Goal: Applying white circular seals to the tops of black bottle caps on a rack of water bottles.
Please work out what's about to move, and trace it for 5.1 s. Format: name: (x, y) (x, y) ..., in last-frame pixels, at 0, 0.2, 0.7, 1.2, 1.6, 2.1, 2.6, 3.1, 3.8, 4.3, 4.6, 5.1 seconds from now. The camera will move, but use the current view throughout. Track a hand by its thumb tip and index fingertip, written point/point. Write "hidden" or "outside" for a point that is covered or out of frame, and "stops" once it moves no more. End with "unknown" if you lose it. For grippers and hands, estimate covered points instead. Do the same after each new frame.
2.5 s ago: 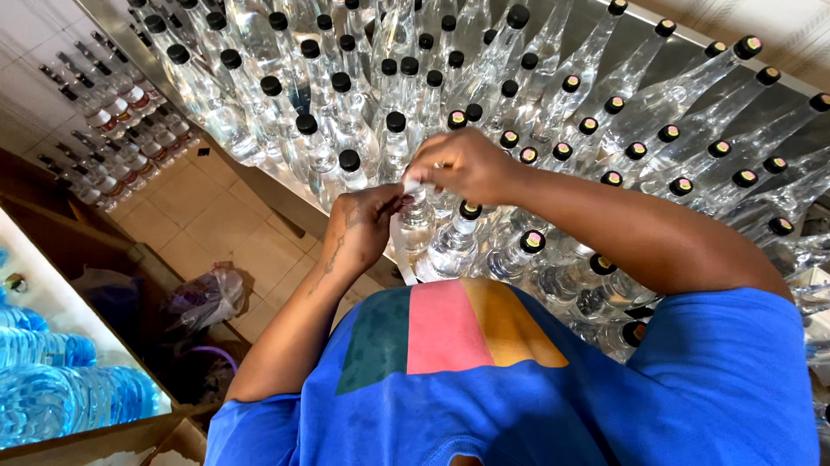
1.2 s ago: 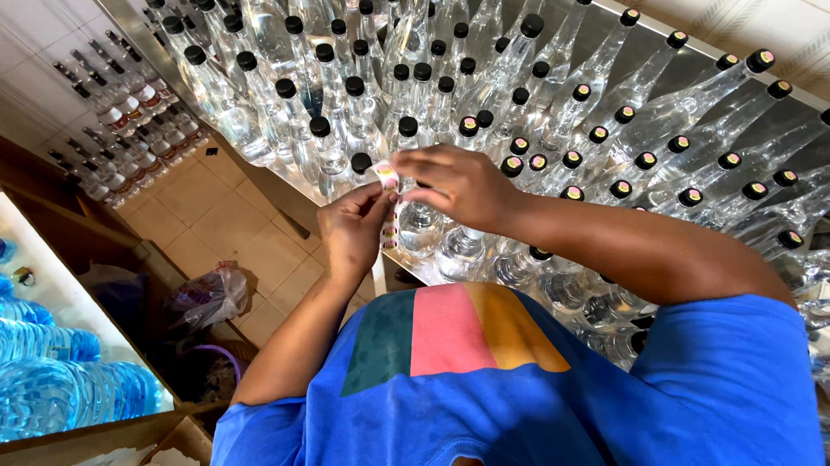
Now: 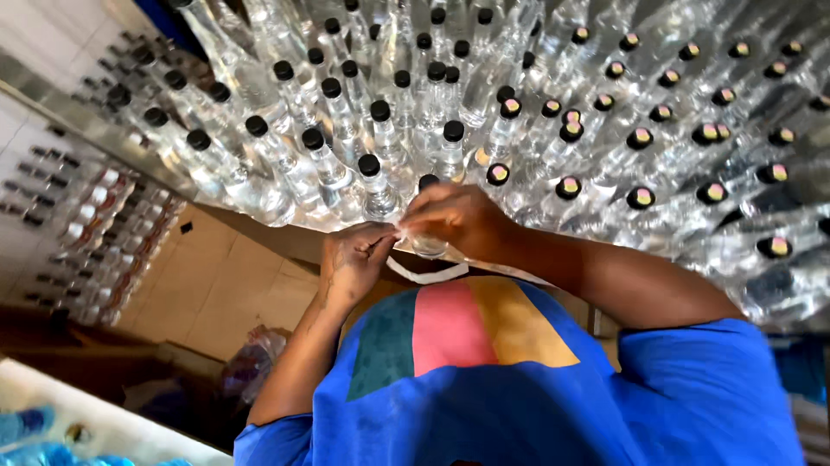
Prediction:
white strip of round stickers: (405, 252) (394, 233) (385, 205) (394, 205) (393, 232) (389, 224) (389, 226) (394, 218) (400, 213) (399, 223) (385, 223) (392, 213)
left hand: (399, 234)/(402, 231) (382, 222)/(392, 215) (391, 212)/(388, 180) (401, 219)/(401, 202) (402, 214)/(406, 214) (392, 206)/(391, 193) (394, 203)/(396, 195) (390, 194)/(394, 185) (398, 206)/(398, 177) (399, 207)/(400, 187) (390, 203)/(388, 192) (387, 209)/(392, 197)
right hand: (411, 231)/(401, 224) (438, 183)/(432, 172) (422, 197)/(418, 188) (398, 215)/(401, 194) (399, 214)/(393, 200) (463, 126)/(456, 124) (395, 190)/(391, 185) (463, 141)/(449, 121) (469, 156)/(451, 130) (389, 204)/(387, 184) (394, 189)/(381, 187) (437, 62)/(433, 48)

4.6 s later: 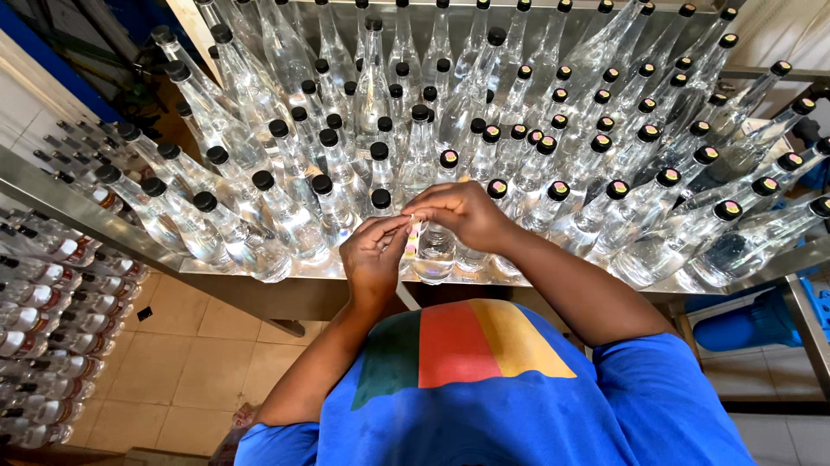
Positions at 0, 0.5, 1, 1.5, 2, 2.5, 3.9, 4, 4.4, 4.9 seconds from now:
white strip of round stickers: (411, 246) (413, 237) (399, 242) (389, 231) (399, 252) (446, 213) (461, 189) (464, 188) (487, 191) (490, 195)
left hand: (409, 227)/(406, 218) (408, 233)/(409, 222) (393, 230)/(391, 224) (377, 218)/(376, 218) (413, 237)/(398, 215) (448, 215)/(441, 207) (469, 196)/(462, 189) (473, 194)/(466, 187) (487, 192)/(487, 192) (493, 195)/(492, 197)
right hand: (418, 211)/(405, 212) (425, 101)/(419, 91) (437, 119)/(411, 109) (433, 103)/(429, 109) (399, 216)/(397, 208) (482, 116)/(475, 121) (490, 104)/(483, 93) (492, 157)/(475, 134) (493, 182)/(483, 185) (493, 188)/(484, 190)

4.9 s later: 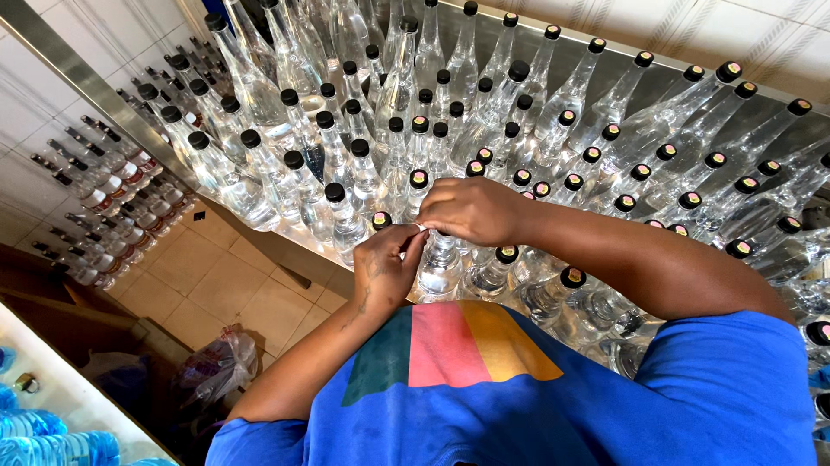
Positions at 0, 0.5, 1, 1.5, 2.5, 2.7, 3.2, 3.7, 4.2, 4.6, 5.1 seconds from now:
white strip of round stickers: (421, 230) (426, 233) (421, 229) (415, 230) (395, 225) (391, 221) (404, 226) (420, 226) (426, 220) stops
tall clear bottle with black cap: (486, 124) (486, 124) (486, 124) (486, 124) (463, 129) stops
left hand: (426, 231)/(425, 232) (430, 235)/(424, 240) (426, 234)/(426, 225) (419, 232)/(420, 225) (397, 233)/(397, 219) (392, 229)/(393, 217) (406, 227)/(410, 231) (423, 226)/(421, 228) (427, 233)/(426, 223) (428, 235)/(429, 226) (431, 236)/(434, 227)
right hand: (423, 224)/(416, 222) (528, 52)/(525, 40) (539, 93)/(515, 60) (542, 109)/(514, 63) (468, 114)/(485, 61) (466, 78)/(469, 62) (408, 222)/(407, 220) (425, 219)/(427, 219) (518, 122)/(517, 122) (516, 124)/(516, 125) (511, 127)/(515, 118)

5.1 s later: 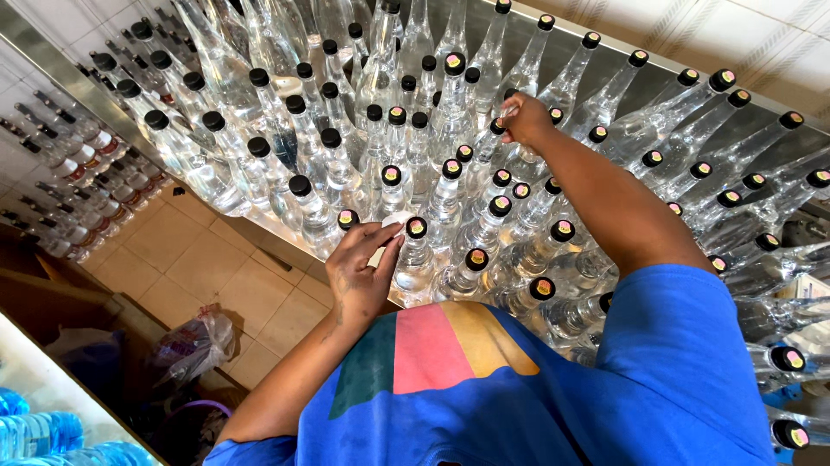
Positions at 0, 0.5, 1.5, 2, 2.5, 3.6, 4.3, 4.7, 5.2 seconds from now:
white strip of round stickers: (396, 224) (349, 237) outside outside outside hidden hidden hidden hidden
left hand: (399, 236)/(401, 227) (358, 250)/(347, 234) outside/(7, 246) outside outside outside outside outside outside
right hand: (498, 120)/(504, 110) (515, 113)/(515, 103) outside outside outside (40, 330)/(72, 338) outside outside outside

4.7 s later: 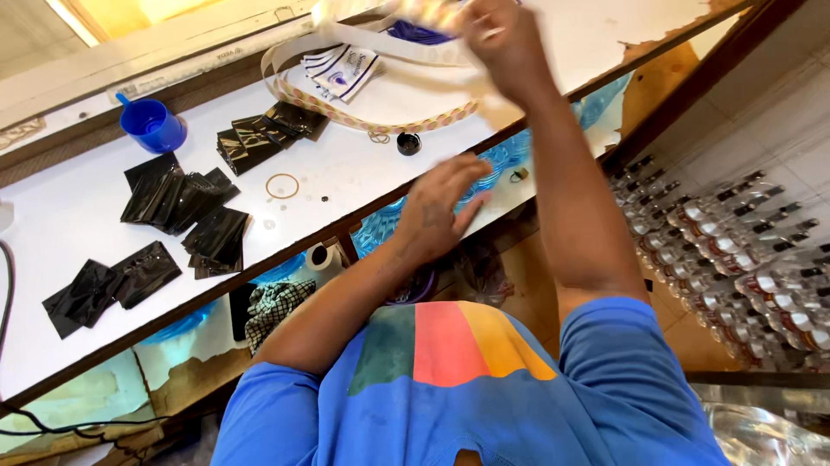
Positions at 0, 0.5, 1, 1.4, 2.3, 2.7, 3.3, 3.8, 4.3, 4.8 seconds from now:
white strip of round stickers: (409, 16) (639, 264) (680, 423) outside outside outside outside outside outside outside
left hand: (489, 195)/(490, 172) (629, 314)/(661, 237) (665, 417)/(675, 402) outside outside outside outside outside outside outside
right hand: (471, 27)/(466, 23) (614, 299)/(614, 279) (691, 426)/(733, 413) outside outside outside outside outside outside outside

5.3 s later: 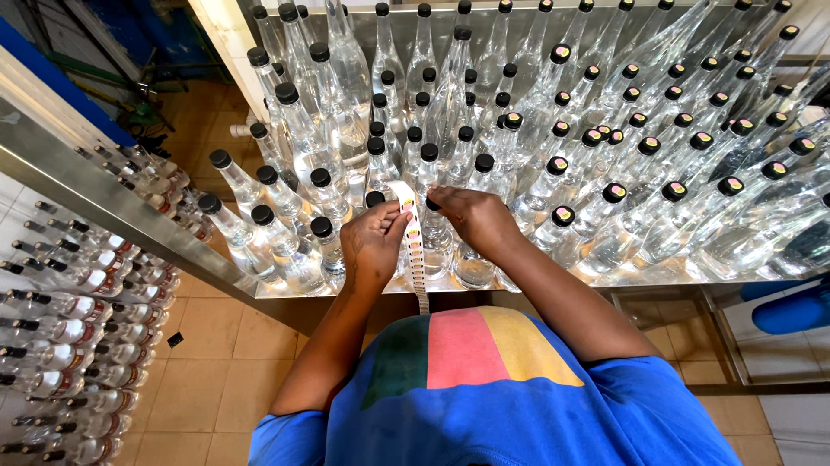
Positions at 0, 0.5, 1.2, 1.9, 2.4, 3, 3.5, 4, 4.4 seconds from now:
white strip of round stickers: (414, 243) (424, 244) (413, 208) (411, 230) (418, 232) (437, 228) (465, 216) (468, 201) (460, 218)
left hand: (407, 213)/(405, 204) (418, 211)/(417, 205) (418, 202)/(418, 188) (409, 197)/(406, 185) (420, 198)/(407, 180) (438, 186)/(427, 183) (469, 183)/(465, 170) (460, 185)/(468, 180) (457, 186)/(461, 174)
right hand: (440, 210)/(430, 202) (426, 209)/(427, 183) (433, 162)/(426, 165) (438, 160)/(420, 142) (448, 164)/(420, 148) (448, 146)/(433, 132) (472, 173)/(469, 166) (481, 184)/(469, 166) (489, 147)/(481, 141)

